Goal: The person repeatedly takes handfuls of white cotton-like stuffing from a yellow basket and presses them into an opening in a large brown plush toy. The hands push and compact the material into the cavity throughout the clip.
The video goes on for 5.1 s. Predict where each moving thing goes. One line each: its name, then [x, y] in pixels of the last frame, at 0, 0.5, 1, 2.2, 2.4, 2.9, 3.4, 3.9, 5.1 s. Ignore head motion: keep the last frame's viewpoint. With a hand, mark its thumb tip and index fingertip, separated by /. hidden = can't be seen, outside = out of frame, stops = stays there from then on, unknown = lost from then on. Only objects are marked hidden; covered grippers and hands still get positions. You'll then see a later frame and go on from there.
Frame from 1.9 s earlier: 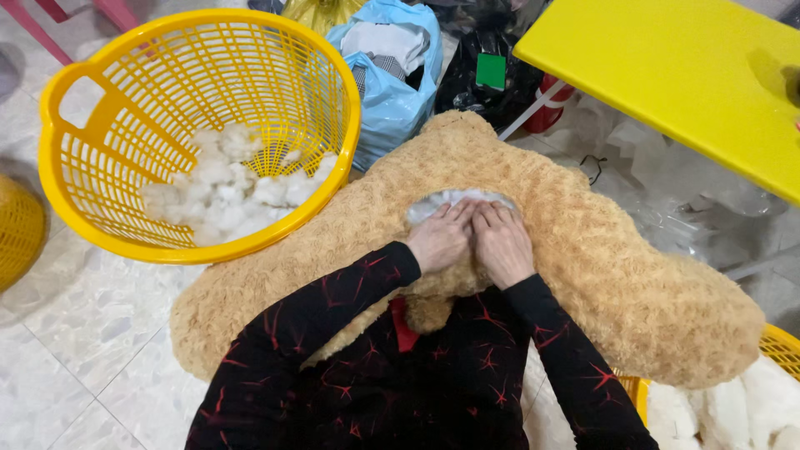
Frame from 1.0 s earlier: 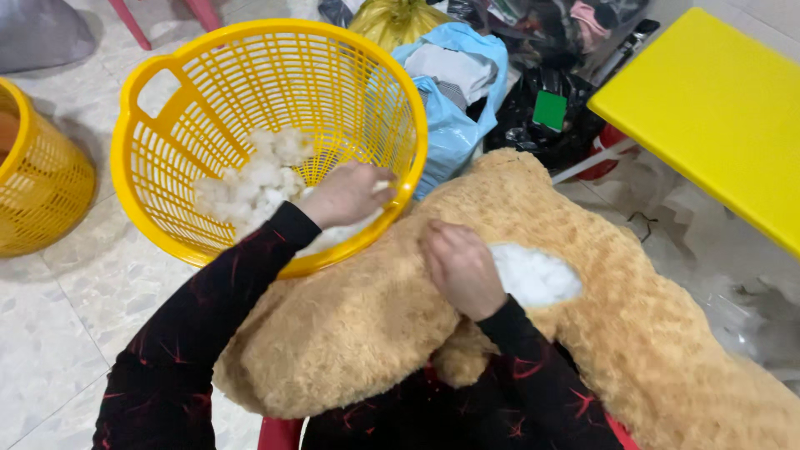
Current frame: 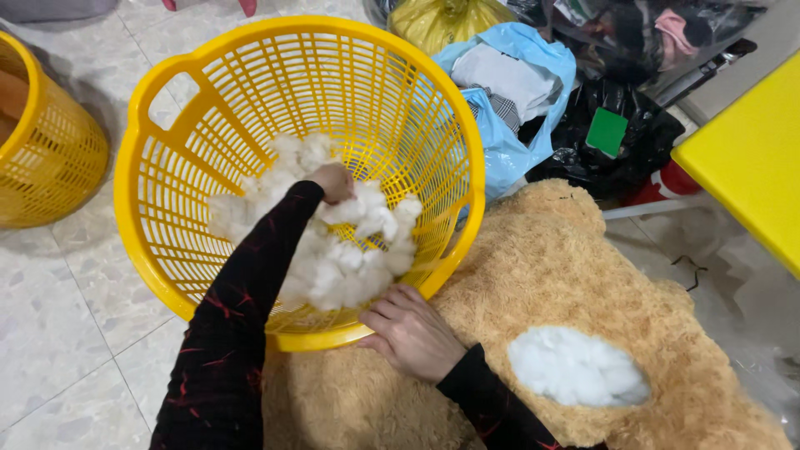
large yellow plastic basket: [302, 183] [319, 241] stops
handful of white stuffing: [360, 207] [494, 266] [611, 350] [601, 361] [611, 363] [592, 339] [591, 353] [630, 367] [584, 344]
left hand: [355, 200]/[343, 197] [460, 234]/[456, 227] [601, 335]/[593, 299] [530, 348]/[574, 277] [548, 331]/[561, 309] [558, 367]/[598, 313] [567, 337]/[575, 333] [554, 330]/[544, 318] [557, 313]/[553, 306]
right hand: [361, 346]/[363, 318] [512, 334]/[584, 253] [601, 352]/[603, 341] [631, 396]/[707, 350] [612, 397]/[734, 394] [585, 367]/[601, 342] [631, 365]/[628, 347] [695, 390]/[709, 374] [598, 369]/[630, 346]

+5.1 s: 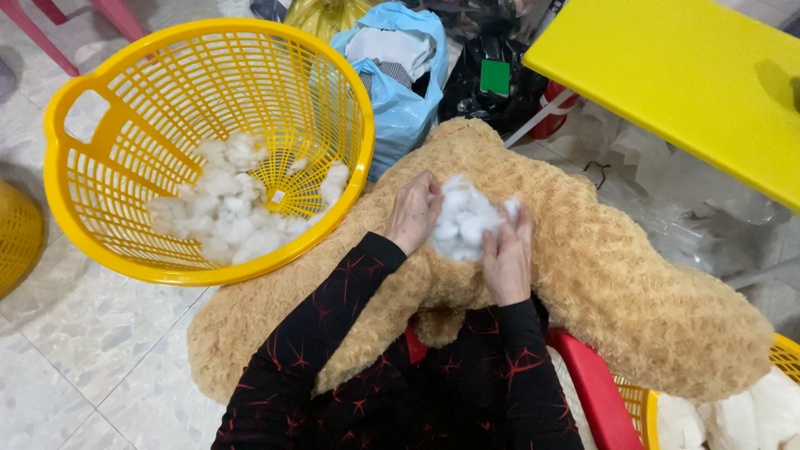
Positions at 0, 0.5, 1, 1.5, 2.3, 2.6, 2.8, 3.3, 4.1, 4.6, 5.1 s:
handful of white stuffing: [468, 215] [489, 209] [478, 217] [473, 231] [470, 229] [467, 231] [470, 238] [492, 212] [478, 224] [485, 226] [474, 212]
left hand: [438, 197]/[433, 192] [483, 247]/[478, 190] [470, 244]/[475, 197] [459, 220]/[458, 220] [449, 237]/[450, 176] [453, 233]/[456, 178] [447, 214]/[457, 209] [450, 216]/[454, 190] [448, 223]/[456, 219] [440, 243]/[444, 239] [469, 269]/[467, 216]
right hand: [487, 233]/[503, 208] [485, 228]/[479, 224] [477, 233]/[494, 194] [494, 219]/[497, 217] [491, 222]/[486, 205] [475, 235]/[479, 206] [476, 228]/[474, 209] [516, 208]/[524, 192] [508, 228]/[501, 220] [509, 230]/[521, 209] [480, 249]/[478, 215]

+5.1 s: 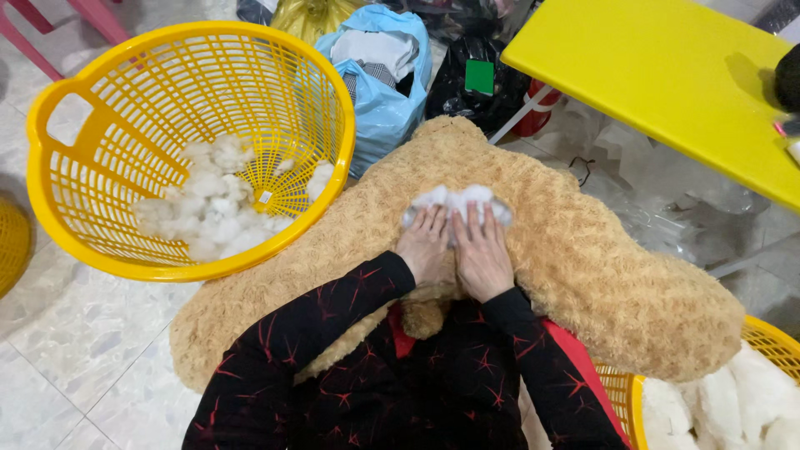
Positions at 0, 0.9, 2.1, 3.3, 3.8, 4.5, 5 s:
small tuft of white stuffing: [320, 179] [320, 179] hidden [336, 195] [265, 144] [443, 206] [472, 208]
left hand: [451, 265]/[448, 212] [446, 276]/[454, 227] [347, 203]/[345, 182] [336, 196]/[331, 187] [257, 138]/[248, 141] [438, 196]/[441, 181] [422, 192]/[414, 173]
right hand: [461, 244]/[458, 210] [443, 272]/[462, 216] [462, 242]/[474, 223] [302, 241]/[301, 228] [297, 239]/[296, 226] [467, 199]/[467, 194] [544, 209]/[544, 205]

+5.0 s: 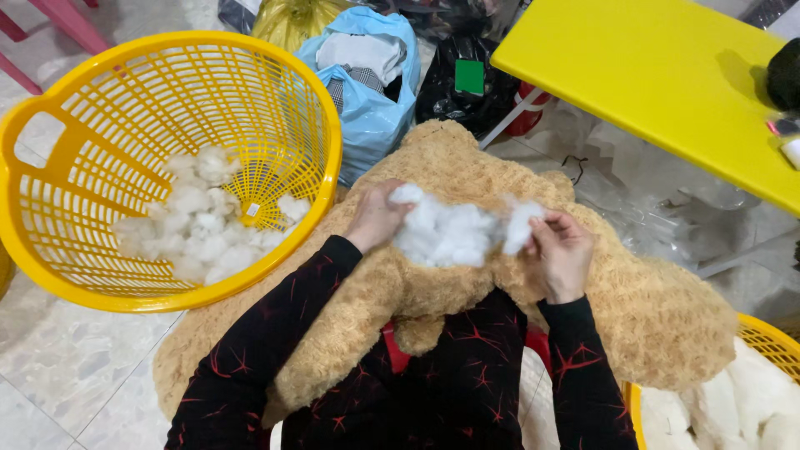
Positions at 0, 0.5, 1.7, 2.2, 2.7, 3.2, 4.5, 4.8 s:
small tuft of white stuffing: [462, 221] [453, 216] [444, 221] [446, 217] [454, 214] [444, 224] [434, 235] hidden
left hand: [411, 206]/[403, 186] [432, 210]/[438, 201] [425, 207]/[423, 203] [432, 220]/[432, 206] [396, 204]/[401, 198] [440, 234]/[437, 209] [415, 260]/[417, 242] [413, 291]/[406, 277]
right hand: [535, 220]/[534, 217] [487, 218]/[497, 223] [466, 230]/[464, 226] [458, 215]/[463, 215] [492, 215]/[507, 201] [453, 223]/[450, 212] [438, 259]/[439, 241] [436, 285]/[442, 279]

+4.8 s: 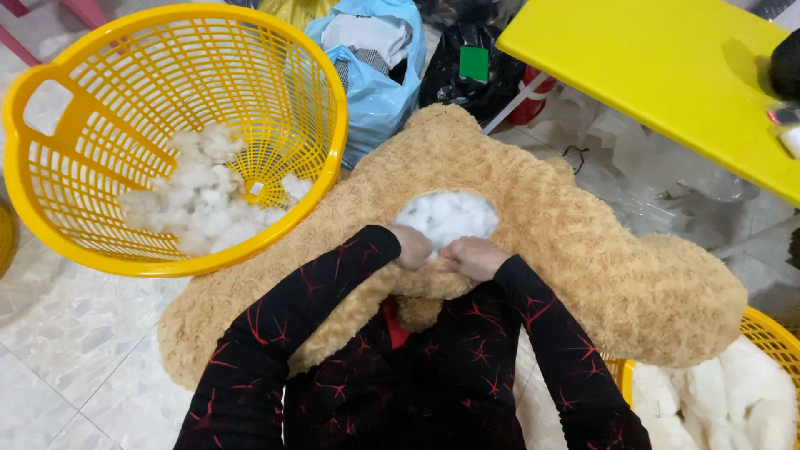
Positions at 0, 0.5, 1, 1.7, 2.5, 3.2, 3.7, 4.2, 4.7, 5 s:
left hand: [420, 272]/[413, 259] [425, 255]/[432, 244] [433, 285]/[431, 261] [423, 260]/[429, 199] [414, 251]/[424, 232] [438, 259]/[442, 255] [439, 224]/[438, 198] [434, 224]/[431, 203] [270, 179]/[263, 166] [227, 207]/[204, 194]
right hand: [443, 266]/[448, 261] [453, 272]/[461, 224] [458, 260]/[465, 254] [446, 279]/[438, 214] [467, 264]/[465, 234] [464, 260]/[447, 232] [460, 222]/[453, 199] [456, 210]/[453, 193] [288, 221]/[291, 214] [288, 221]/[290, 220]

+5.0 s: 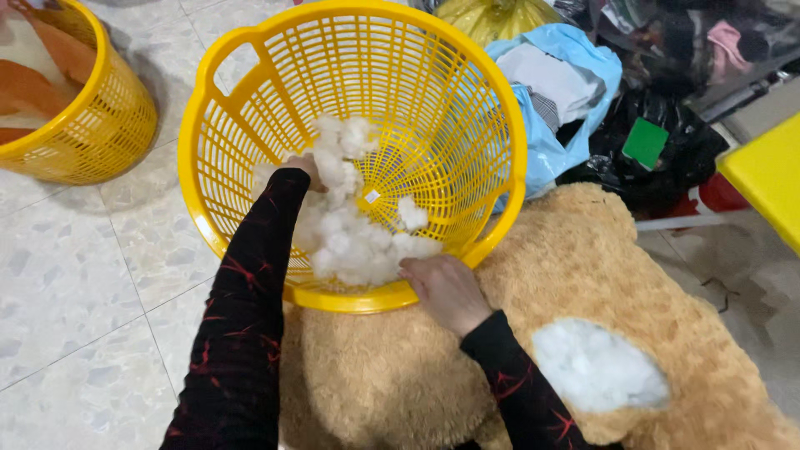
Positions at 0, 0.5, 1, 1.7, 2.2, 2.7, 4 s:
handful of white stuffing: hidden hidden [364, 193] [476, 232] [642, 355] [694, 395] [650, 379]
left hand: [327, 194]/[309, 171] [399, 210]/[406, 207] [359, 212]/[344, 190] [471, 239]/[473, 232] [611, 315]/[608, 304] [605, 364]/[629, 336] [639, 391]/[660, 378]
right hand: [405, 276]/[405, 272] [394, 279]/[396, 271] [393, 278]/[396, 275] [456, 263]/[531, 210] [671, 360]/[675, 348] [736, 406]/[767, 395] [654, 379]/[667, 380]

